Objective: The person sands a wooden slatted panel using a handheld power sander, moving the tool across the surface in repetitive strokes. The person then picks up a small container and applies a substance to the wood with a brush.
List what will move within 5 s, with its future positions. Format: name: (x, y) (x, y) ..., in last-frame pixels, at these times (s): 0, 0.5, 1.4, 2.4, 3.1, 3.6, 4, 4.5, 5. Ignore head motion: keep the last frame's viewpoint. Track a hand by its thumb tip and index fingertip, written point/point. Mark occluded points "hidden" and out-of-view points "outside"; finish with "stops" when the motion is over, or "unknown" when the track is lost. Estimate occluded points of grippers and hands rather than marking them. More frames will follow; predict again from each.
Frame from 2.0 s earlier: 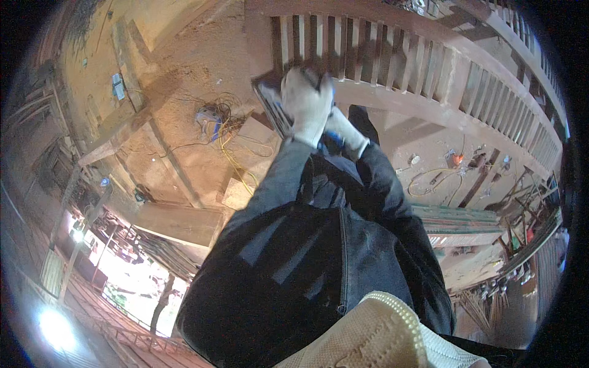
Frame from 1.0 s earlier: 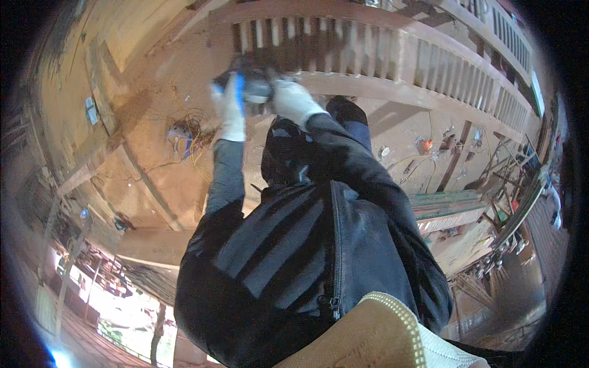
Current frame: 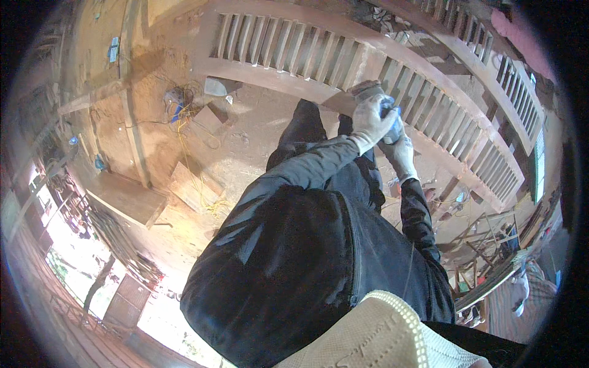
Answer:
blue and grey handheld power sander: (384, 112) (333, 40) (368, 29) (390, 41) (383, 29) (298, 7) (431, 82) (413, 62) (312, 19)
left hand: (396, 111)/(388, 102) (323, 16)/(317, 13) (367, 1)/(360, 2) (391, 23)/(387, 21) (388, 9)/(383, 4) outside (432, 60)/(424, 61) (405, 40)/(402, 42) outside
right hand: (374, 137)/(395, 114) (331, 51)/(341, 43) (366, 54)/(377, 49) (392, 56)/(392, 52) (390, 47)/(393, 43) (314, 22)/(316, 18) (431, 98)/(441, 77) (412, 63)/(412, 47) (312, 15)/(311, 10)

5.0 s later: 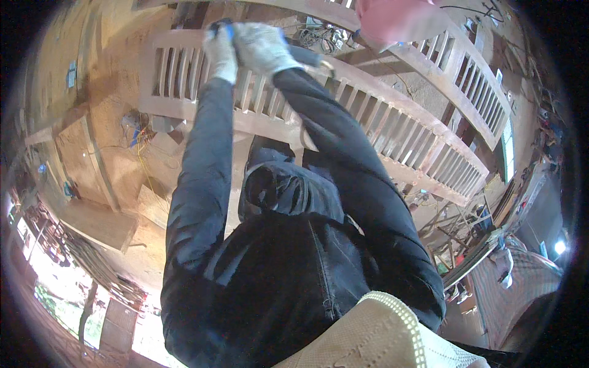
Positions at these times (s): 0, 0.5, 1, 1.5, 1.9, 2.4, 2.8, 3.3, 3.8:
blue and grey handheld power sander: (241, 44) (373, 87) (336, 90) (334, 87) (321, 54) (330, 72) (279, 42) (301, 126) (311, 75)
left hand: (224, 24)/(226, 22) (372, 72)/(368, 70) (335, 77)/(332, 75) (326, 73)/(323, 73) (313, 44)/(313, 45) (330, 60)/(327, 60) (263, 22)/(263, 29) (308, 119)/(308, 117) (330, 37)/(324, 38)
right hand: (239, 42)/(239, 36) (370, 99)/(374, 75) (338, 103)/(340, 75) (334, 98)/(333, 74) (320, 72)/(321, 46) (328, 87)/(335, 64) (272, 53)/(280, 32) (291, 152)/(312, 123) (295, 62)/(318, 42)

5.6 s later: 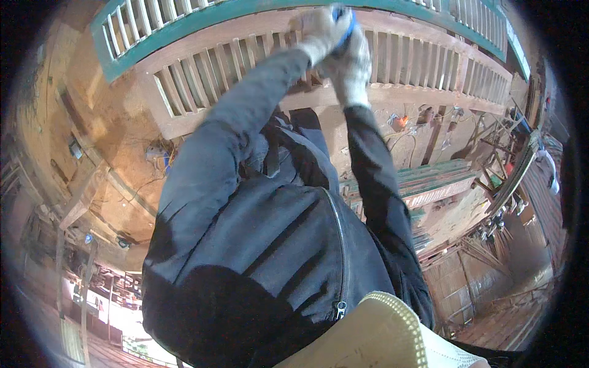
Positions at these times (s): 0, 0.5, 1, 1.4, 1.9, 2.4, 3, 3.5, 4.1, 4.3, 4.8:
blue and grey handheld power sander: (339, 39) (332, 52) (336, 51) (382, 107) (300, 112) (237, 114) (318, 100) (321, 97) (322, 93) (323, 95) (327, 95)
left hand: (355, 17)/(343, 14) (338, 33)/(336, 34) (339, 17)/(333, 16) (381, 98)/(380, 94) (275, 102)/(275, 96) (204, 108)/(208, 101) (301, 92)/(302, 89) (300, 89)/(299, 86) (302, 82)/(302, 82) (303, 82)/(306, 81) (309, 81)/(311, 83)
right hand: (321, 52)/(351, 25) (317, 72)/(339, 44) (328, 64)/(344, 38) (383, 126)/(388, 100) (305, 124)/(290, 102) (258, 126)/(238, 106) (336, 116)/(341, 96) (339, 111)/(341, 93) (340, 111)/(344, 92) (338, 113)/(344, 92) (343, 113)/(347, 94)

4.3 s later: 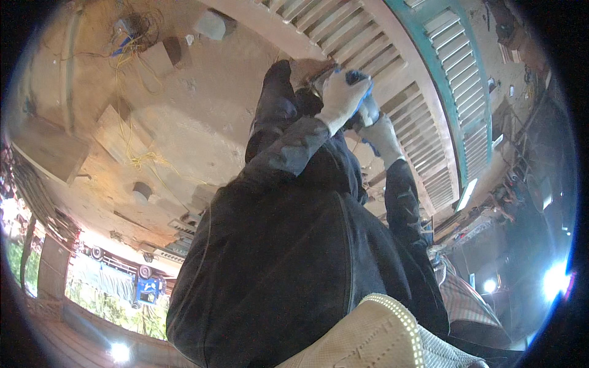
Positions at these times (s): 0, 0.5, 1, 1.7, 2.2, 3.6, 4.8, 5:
blue and grey handheld power sander: (361, 103) (365, 105) (359, 83) (356, 84) outside (330, 53) (350, 54) (363, 84)
left hand: (369, 81)/(366, 82) (375, 85)/(368, 87) (367, 58)/(361, 60) (360, 70)/(359, 61) outside (321, 27)/(319, 33) (351, 31)/(344, 34) (374, 72)/(369, 66)
right hand: (354, 125)/(367, 115) (359, 129)/(369, 119) (350, 100)/(365, 96) (348, 112)/(368, 95) outside (329, 87)/(343, 71) (341, 85)/(359, 71) (356, 114)/(372, 97)

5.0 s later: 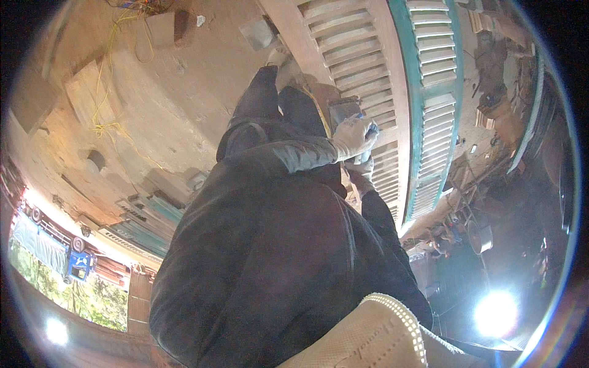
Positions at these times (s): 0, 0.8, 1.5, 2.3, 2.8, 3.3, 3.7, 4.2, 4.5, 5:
blue and grey handheld power sander: (357, 133) (292, 14) (362, 163) (332, 74) (351, 165) (409, 133) (378, 147) (383, 152) (388, 150) (382, 153)
left hand: (374, 132)/(371, 125) outside (376, 146)/(373, 140) (340, 36)/(341, 35) (363, 148)/(364, 145) (429, 127)/(423, 117) (393, 144)/(397, 132) (395, 151)/(396, 142) (402, 149)/(402, 142) (399, 153)/(399, 143)
right hand: (340, 153)/(357, 142) (296, 33)/(321, 18) (355, 177)/(377, 172) (329, 88)/(350, 80) (343, 172)/(368, 166) (407, 136)/(423, 138) (357, 153)/(377, 150) (366, 160)/(366, 157) (369, 160)/(371, 155) (366, 161)/(367, 160)

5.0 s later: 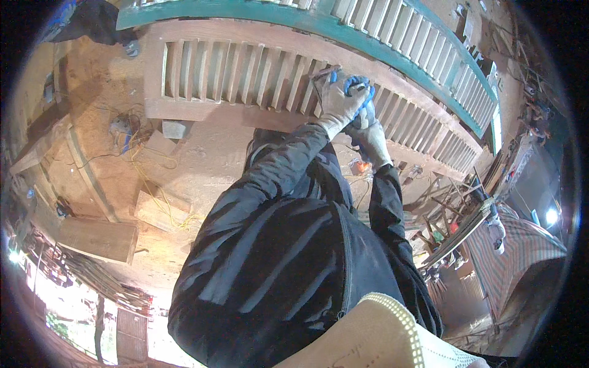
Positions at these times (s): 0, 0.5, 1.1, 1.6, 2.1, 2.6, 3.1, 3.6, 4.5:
blue and grey handheld power sander: (357, 103) (345, 120) (341, 122) (356, 72) (292, 77) (297, 65) (318, 77) (268, 58) (342, 134)
left hand: (369, 88)/(361, 78) (359, 123)/(357, 109) (352, 123)/(349, 110) (365, 57)/(360, 50) (279, 56)/(275, 49) (281, 47)/(279, 40) (318, 62)/(309, 47) (253, 37)/(253, 31) (341, 121)/(342, 113)
right hand: (349, 124)/(355, 120) (341, 144)/(347, 129) (338, 144)/(350, 130) (354, 98)/(358, 69) (292, 94)/(308, 67) (304, 89)/(316, 70) (315, 107)/(326, 83) (274, 76)/(289, 58) (342, 149)/(354, 121)

